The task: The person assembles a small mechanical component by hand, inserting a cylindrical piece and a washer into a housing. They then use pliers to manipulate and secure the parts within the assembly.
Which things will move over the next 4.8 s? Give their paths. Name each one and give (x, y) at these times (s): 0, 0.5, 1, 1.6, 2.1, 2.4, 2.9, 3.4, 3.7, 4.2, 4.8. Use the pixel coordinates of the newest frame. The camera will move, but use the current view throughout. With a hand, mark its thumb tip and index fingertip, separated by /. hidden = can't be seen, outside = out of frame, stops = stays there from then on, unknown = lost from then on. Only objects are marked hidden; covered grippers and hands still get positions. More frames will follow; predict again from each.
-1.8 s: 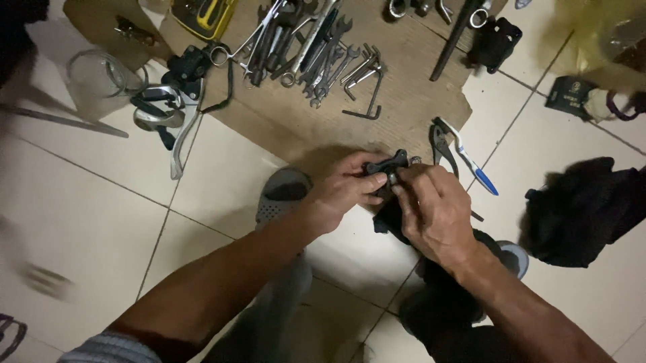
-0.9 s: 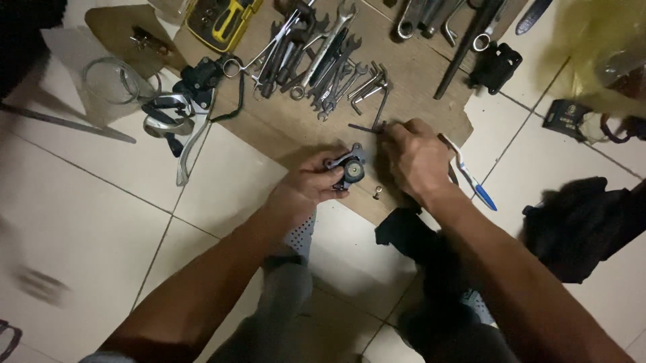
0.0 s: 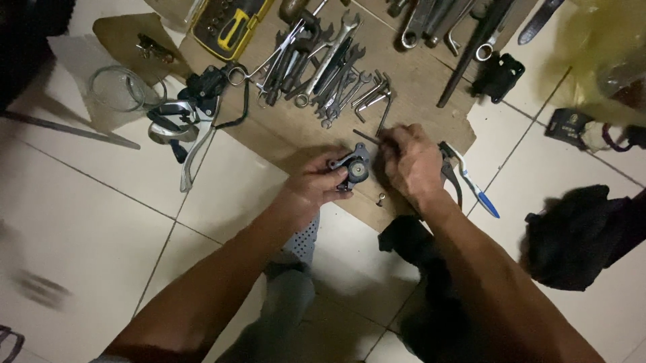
black brake caliper housing: (352, 166) (354, 166) (357, 158) (363, 159) (361, 159) (365, 157) (367, 158) (370, 161) (370, 161) (367, 161) (377, 165)
dark L-shaped hex key: (371, 139) (372, 143) (388, 175) (395, 185) (393, 188) (391, 181) (396, 185) (398, 188) (400, 188) (391, 189) (395, 195)
left hand: (346, 170)/(348, 156) (345, 171)/(347, 156) (356, 164)/(351, 146) (362, 164)/(361, 145) (363, 162)/(362, 142) (364, 165)/(364, 144) (370, 167)/(368, 145) (369, 168)/(369, 150) (369, 170)/(366, 155) (372, 163)/(363, 151) (376, 164)/(371, 150)
right hand: (379, 144)/(383, 134) (382, 153)/(383, 146) (409, 189)/(404, 188) (409, 188)/(401, 182) (407, 186)/(399, 180) (404, 201)/(401, 183) (414, 190)/(419, 173) (409, 198)/(424, 189) (410, 195)/(422, 198) (401, 200)/(394, 192) (397, 216)/(395, 207)

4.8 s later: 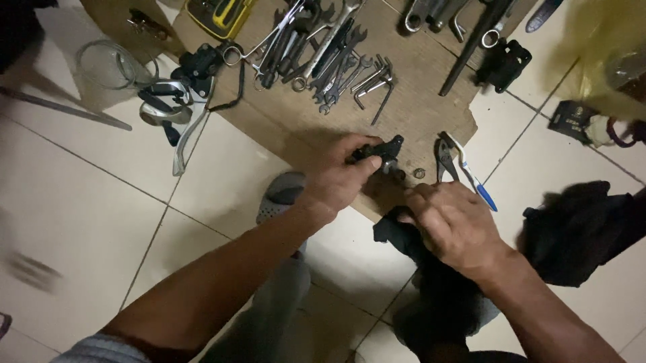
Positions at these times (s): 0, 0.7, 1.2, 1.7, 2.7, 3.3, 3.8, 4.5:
black brake caliper housing: (382, 153) (384, 172) (381, 171) (385, 163) (381, 153) (391, 171) (399, 161) (392, 161)
dark L-shaped hex key: (404, 182) (409, 192) (421, 188) (430, 187) (424, 183) (432, 189) (435, 188) (438, 183)
left hand: (381, 152)/(376, 137) (381, 138)/(380, 152) (390, 169)/(387, 145) (392, 173)/(385, 132) (382, 157)/(385, 126) (400, 165)/(401, 156) (410, 188)/(420, 118) (392, 166)/(399, 132)
right hand: (403, 204)/(400, 196) (432, 197)/(426, 203) (448, 192)/(446, 197) (455, 185)/(462, 176) (438, 200)/(458, 172) (446, 201)/(450, 172) (460, 179)/(444, 175) (462, 192)/(462, 179)

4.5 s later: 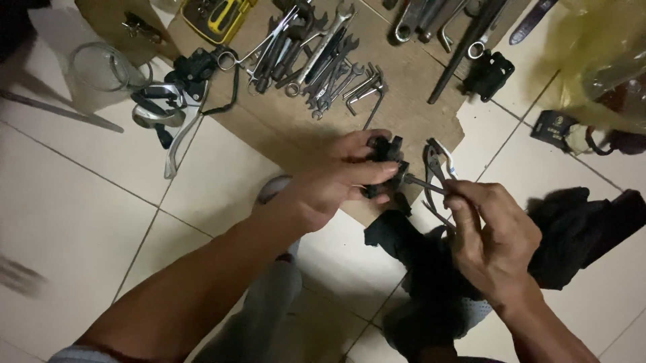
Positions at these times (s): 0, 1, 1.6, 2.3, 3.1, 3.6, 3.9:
black brake caliper housing: (387, 165) (391, 145) (396, 151) (395, 148) (399, 152) (386, 144) (381, 161)
dark L-shaped hex key: (430, 187) (430, 171) (434, 174) (435, 179) (437, 178) (425, 171) (430, 176)
left hand: (387, 170)/(393, 138) (395, 173)/(398, 114) (397, 180)/(402, 120) (399, 176)/(402, 121) (404, 185)/(405, 120) (381, 164)/(388, 116) (376, 155)/(391, 144)
right hand: (454, 195)/(453, 183) (450, 203)/(454, 177) (471, 169)/(453, 183) (444, 205)/(459, 175) (460, 185)/(452, 204) (434, 216)/(448, 182) (441, 198)/(456, 173)

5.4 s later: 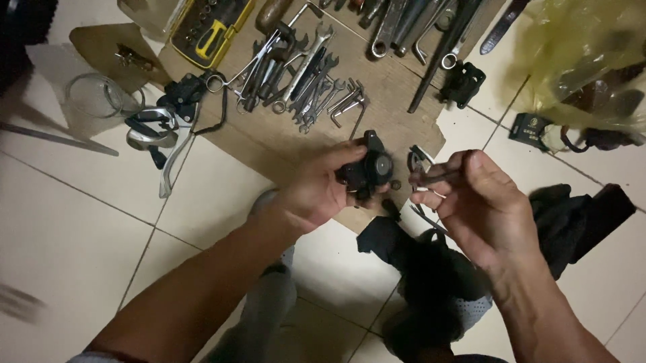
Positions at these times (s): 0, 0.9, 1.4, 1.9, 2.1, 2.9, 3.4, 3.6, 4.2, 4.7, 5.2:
black brake caliper housing: (368, 167) (374, 169) (376, 178) (375, 188) (380, 181) (368, 173) (364, 174) (365, 173) (374, 165) (373, 165) (387, 172)
dark L-shaped hex key: (442, 177) (419, 200) (412, 203) (407, 193) (412, 182) (392, 187) (385, 178) (386, 181) (395, 164) (425, 175) (424, 181)
left hand: (357, 152)/(380, 152) (365, 151)/(381, 158) (372, 159)/(386, 166) (375, 169)/(386, 176) (376, 168)/(389, 161) (364, 161)/(375, 139) (379, 146)/(375, 138) (384, 155)/(373, 141) (370, 133)/(377, 128) (365, 134)/(375, 132) (385, 144)/(397, 137)
right hand: (472, 157)/(456, 167) (432, 171)/(422, 170) (413, 195)/(404, 180) (408, 197)/(406, 184) (415, 183)/(418, 176) (398, 209)/(399, 181) (393, 199)/(379, 189) (394, 202)/(383, 190) (411, 180)/(400, 165) (430, 179)/(424, 164) (396, 188)/(399, 155)

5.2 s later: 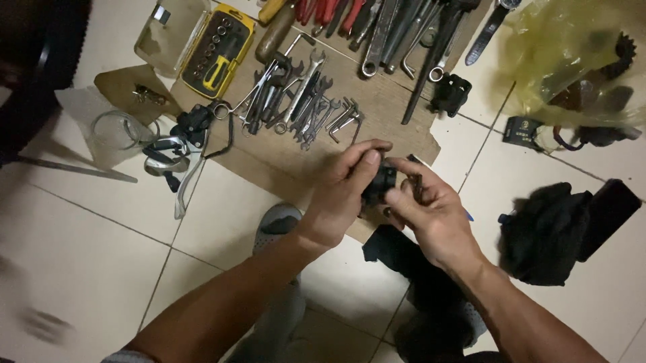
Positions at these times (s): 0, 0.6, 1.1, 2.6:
black brake caliper housing: (380, 179) (388, 168) (404, 164) (404, 175)
left hand: (375, 153)/(387, 145) (375, 171)/(373, 166) (406, 198)/(388, 155) (394, 189)/(390, 164)
right hand: (389, 194)/(391, 162) (398, 184)/(403, 157) (411, 183)/(401, 163) (409, 181)/(416, 188)

